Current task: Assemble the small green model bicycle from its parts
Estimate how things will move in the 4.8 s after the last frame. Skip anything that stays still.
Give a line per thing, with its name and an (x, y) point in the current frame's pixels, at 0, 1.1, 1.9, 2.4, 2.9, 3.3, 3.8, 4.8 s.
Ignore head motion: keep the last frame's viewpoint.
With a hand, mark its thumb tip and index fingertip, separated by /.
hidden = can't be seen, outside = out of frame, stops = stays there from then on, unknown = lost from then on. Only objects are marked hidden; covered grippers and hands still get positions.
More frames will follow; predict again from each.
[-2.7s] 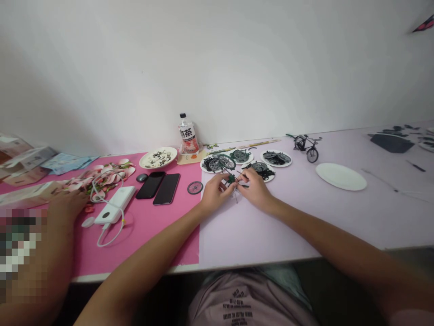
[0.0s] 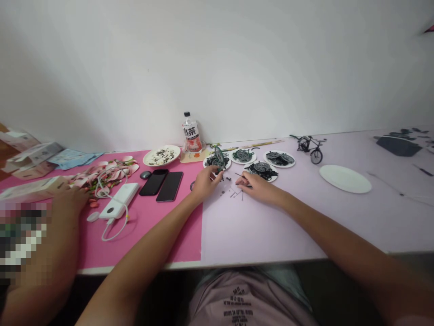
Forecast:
green model bicycle frame: (218, 159) (219, 160) (220, 160) (221, 161) (236, 170) stops
small screwdriver: (245, 186) hidden (253, 170) (254, 171) (257, 168) (261, 161) stops
left hand: (223, 173)/(220, 170) (224, 173)/(221, 171) (224, 174)/(221, 171) (224, 175)/(221, 171) (229, 183)/(229, 177) (229, 182)/(229, 174) (224, 174)/(219, 162) (234, 179)/(227, 179)
right hand: (239, 187)/(242, 185) (249, 195)/(253, 188) (248, 185)/(255, 178) (246, 182)/(254, 179) (241, 177)/(256, 173) (242, 171)/(258, 168) (246, 168)/(261, 166) (247, 168)/(260, 166)

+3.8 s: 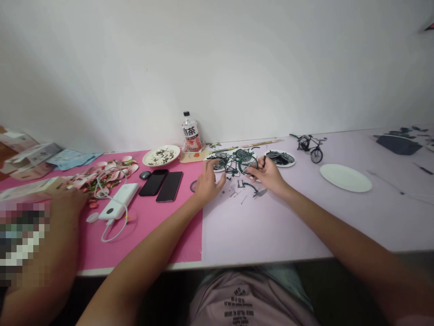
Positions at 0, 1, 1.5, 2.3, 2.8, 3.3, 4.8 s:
green model bicycle frame: (237, 165) (237, 168) (237, 168) (205, 147) (187, 143) (202, 149) (230, 176)
left hand: (224, 174)/(219, 162) (234, 179)/(227, 179) (230, 176)/(233, 174) (212, 157)/(209, 155) (192, 151)/(192, 149) (207, 156)/(205, 156) (233, 183)/(233, 179)
right hand: (246, 168)/(261, 166) (247, 168)/(260, 165) (246, 168)/(259, 167) (255, 158)/(256, 169) (253, 161)/(254, 168) (246, 165)/(250, 174) (242, 170)/(251, 182)

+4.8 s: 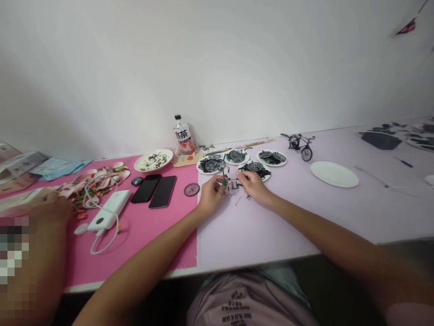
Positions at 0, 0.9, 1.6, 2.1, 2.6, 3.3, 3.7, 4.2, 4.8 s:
right hand: (235, 171)/(245, 183) (233, 175)/(238, 182) (235, 173)/(240, 187) (233, 179)/(235, 182) (234, 175)/(241, 185) (234, 175)/(236, 183) (233, 176)/(238, 183) (232, 178)/(234, 179) (240, 168)/(245, 171)

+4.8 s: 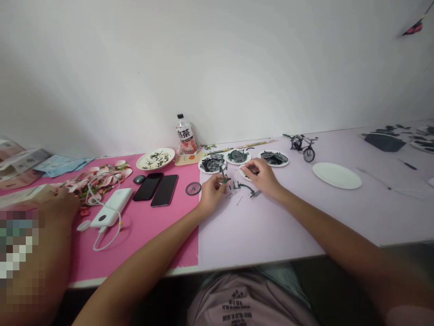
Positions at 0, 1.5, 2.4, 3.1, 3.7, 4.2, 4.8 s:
right hand: (242, 167)/(246, 171) (241, 181)/(240, 183) (257, 202)/(260, 197) (245, 174)/(244, 174) (235, 181)/(236, 183) (235, 183)/(236, 184) (233, 184)/(233, 187)

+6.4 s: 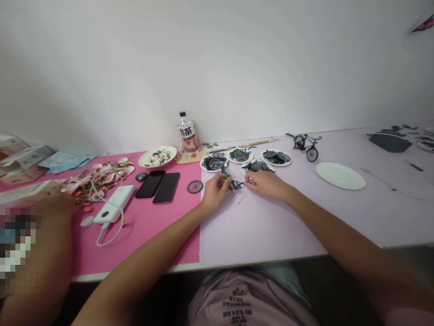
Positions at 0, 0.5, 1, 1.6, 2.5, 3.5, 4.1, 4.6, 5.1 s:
curved green model fender: hidden (249, 174) (250, 171) (237, 188) (240, 189) (241, 188) (250, 185) (253, 176) (242, 187)
left hand: (234, 178)/(229, 181) (230, 176)/(225, 179) (226, 172)/(222, 179) (227, 167)/(224, 176) (228, 167)/(225, 177) (226, 167)/(222, 174) (224, 167)/(219, 173) (225, 170)/(220, 175) (227, 172)/(221, 176)
right hand: (246, 184)/(248, 184) (241, 177)/(242, 178) (246, 168)/(250, 174) (232, 187)/(232, 186) (233, 184)/(235, 191) (232, 186)/(232, 187) (242, 179)/(236, 187) (244, 172)/(248, 178) (236, 175)/(239, 187)

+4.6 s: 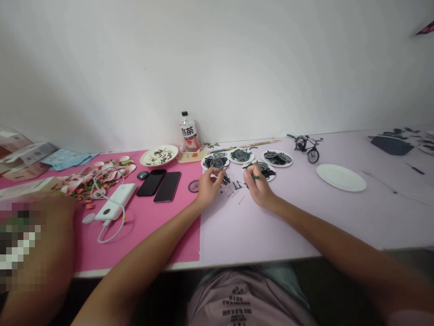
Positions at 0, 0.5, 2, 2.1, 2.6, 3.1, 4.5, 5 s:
curved green model fender: (254, 177) (243, 187) (244, 179) (244, 179) (245, 180) (243, 182) (236, 185) (236, 185)
left hand: (226, 170)/(221, 174) (227, 172)/(222, 176) (230, 174)/(227, 176) (230, 174)/(227, 176) (230, 174)/(228, 178) (232, 177)/(227, 181) (225, 173)/(224, 183) (226, 182)/(228, 179)
right hand: (245, 173)/(249, 178) (237, 175)/(239, 187) (235, 180)/(233, 178) (236, 180)/(233, 177) (237, 178)/(237, 179) (237, 180)/(238, 185) (231, 190)/(233, 162) (230, 192)/(229, 167)

